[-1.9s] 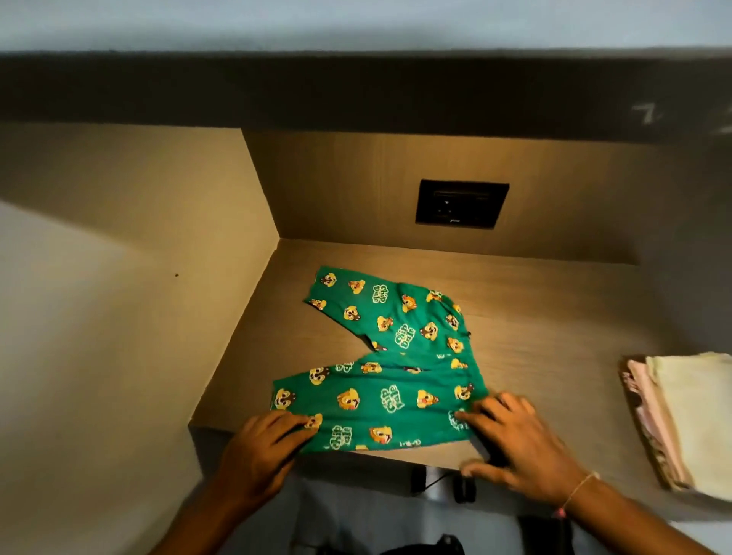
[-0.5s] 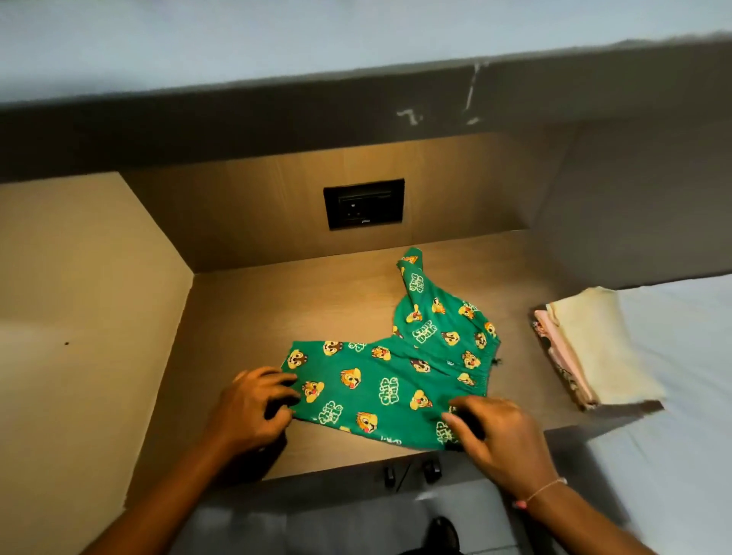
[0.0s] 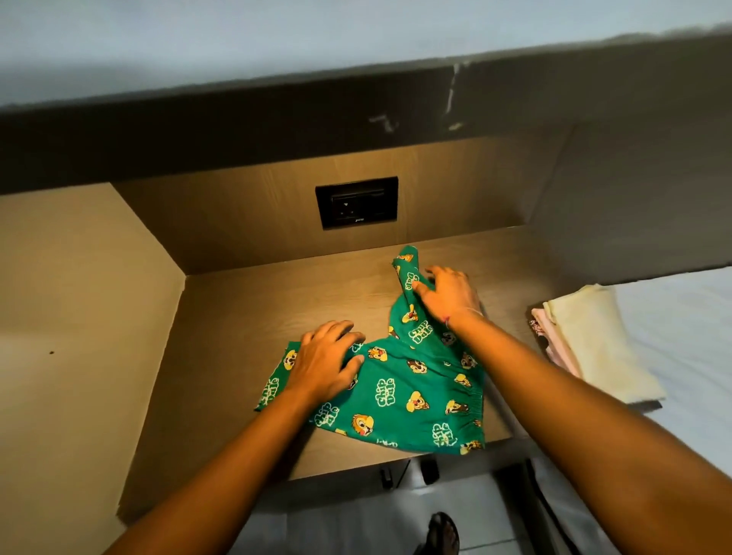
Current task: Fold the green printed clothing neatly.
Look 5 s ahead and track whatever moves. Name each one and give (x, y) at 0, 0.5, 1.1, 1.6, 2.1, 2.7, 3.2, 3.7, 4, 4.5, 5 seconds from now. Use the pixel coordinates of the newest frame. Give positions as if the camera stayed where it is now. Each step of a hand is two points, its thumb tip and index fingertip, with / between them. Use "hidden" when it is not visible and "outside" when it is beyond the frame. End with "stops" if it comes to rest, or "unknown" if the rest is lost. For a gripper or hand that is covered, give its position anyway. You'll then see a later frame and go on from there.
green printed pants: (395, 372) (395, 375) (393, 365) (395, 355) (393, 353) (395, 388) (398, 350) (405, 350) (386, 343) (381, 368) (370, 377)
left hand: (363, 355)/(364, 336) (360, 316)/(378, 270) (355, 282)/(355, 280) (373, 320)/(367, 293) (328, 440)/(332, 380) (289, 463)/(288, 457) (353, 276)/(348, 271) (398, 359)/(373, 319) (364, 337)/(352, 290) (367, 472)/(365, 434) (348, 374)/(349, 374)
right hand: (414, 284)/(426, 274) (407, 312)/(396, 310) (416, 289)/(406, 284) (433, 338)/(447, 308) (438, 436)/(432, 384) (457, 469)/(444, 453) (467, 363)/(471, 356) (459, 404)/(451, 371) (408, 417)/(404, 382) (418, 461)/(403, 428) (408, 373)/(405, 366)

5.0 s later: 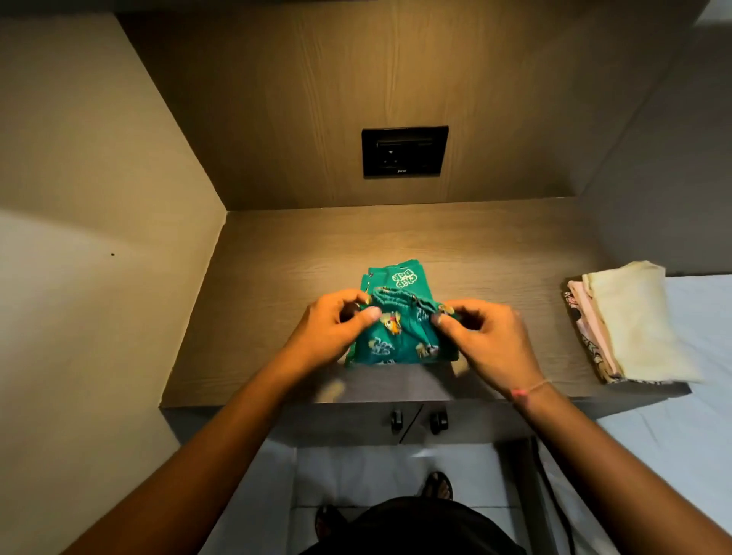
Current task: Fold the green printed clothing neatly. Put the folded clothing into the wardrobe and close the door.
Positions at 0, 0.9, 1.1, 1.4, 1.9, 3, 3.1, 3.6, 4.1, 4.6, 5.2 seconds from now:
green printed pants: (398, 318) (392, 303) (391, 301) (393, 300) (496, 323) (626, 324) (630, 320) (621, 309) (440, 295) (408, 312) (400, 311)
stack of cream, pink and brown folded clothes: (627, 324) (627, 324) (627, 324) (627, 324) (627, 324) (627, 324) (627, 324) (617, 370) (443, 365) (410, 372) (399, 377)
left hand: (378, 311)/(377, 313) (373, 298)/(351, 280) (373, 300)/(356, 294) (374, 301)/(367, 279) (479, 326)/(464, 275) (630, 342)/(610, 293) (628, 329)/(584, 282) (610, 317)/(584, 272) (436, 312)/(403, 268) (389, 321)/(363, 283) (387, 320)/(366, 281)
right hand: (435, 318)/(433, 312) (413, 302)/(436, 279) (410, 300)/(427, 286) (418, 306)/(416, 287) (537, 329)/(554, 280) (648, 322)/(660, 284) (669, 317)/(687, 287) (644, 313)/(663, 289) (454, 301)/(473, 261) (426, 313)/(447, 276) (410, 316)/(434, 276)

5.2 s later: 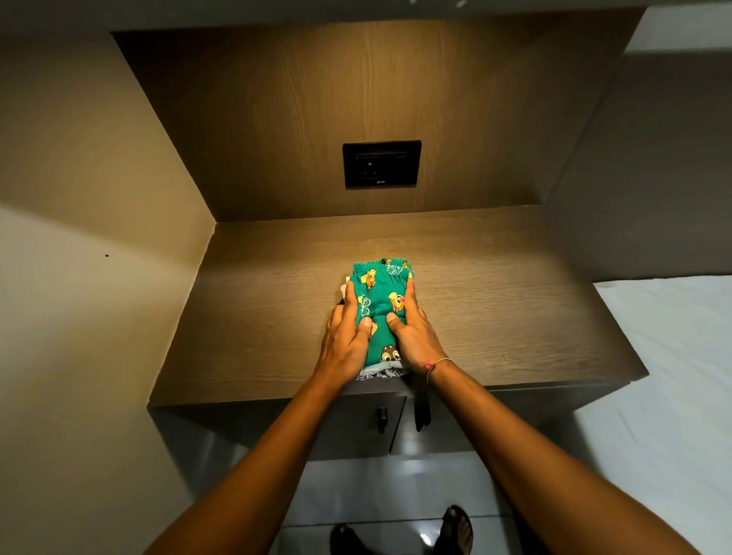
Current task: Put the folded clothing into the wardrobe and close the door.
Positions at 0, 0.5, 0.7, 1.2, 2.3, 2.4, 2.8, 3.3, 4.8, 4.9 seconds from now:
green printed pants: (381, 309) (439, 268) (556, 225) outside outside outside outside outside stops
stack of cream, pink and brown folded clothes: (381, 371) (445, 393) (608, 468) outside outside outside outside outside stops
left hand: (367, 316)/(347, 279) (427, 295)/(391, 219) (614, 289)/(575, 107) unknown
right hand: (389, 312)/(411, 274) (469, 283)/(514, 208) (707, 265)/outside unknown

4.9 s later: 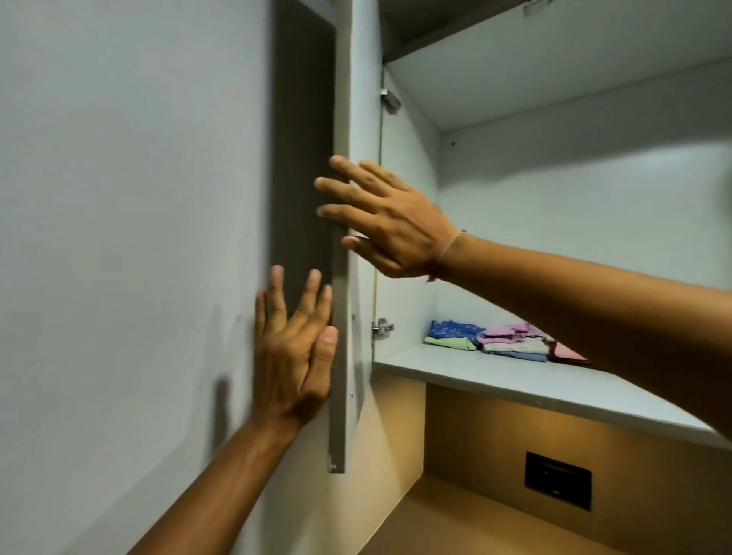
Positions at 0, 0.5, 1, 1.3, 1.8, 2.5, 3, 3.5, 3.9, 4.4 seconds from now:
dark wood wardrobe door: (357, 223) (526, 236) (497, 254) (485, 259) outside stops
left hand: (327, 323)/(326, 280) (487, 321)/(464, 284) (495, 323)/(477, 288) (495, 324)/(478, 288) (526, 293)/(523, 259) unknown
right hand: (342, 235)/(327, 204) (528, 256)/(542, 205) (538, 262)/(552, 217) (539, 263)/(551, 219) (679, 334)/(727, 286) unknown

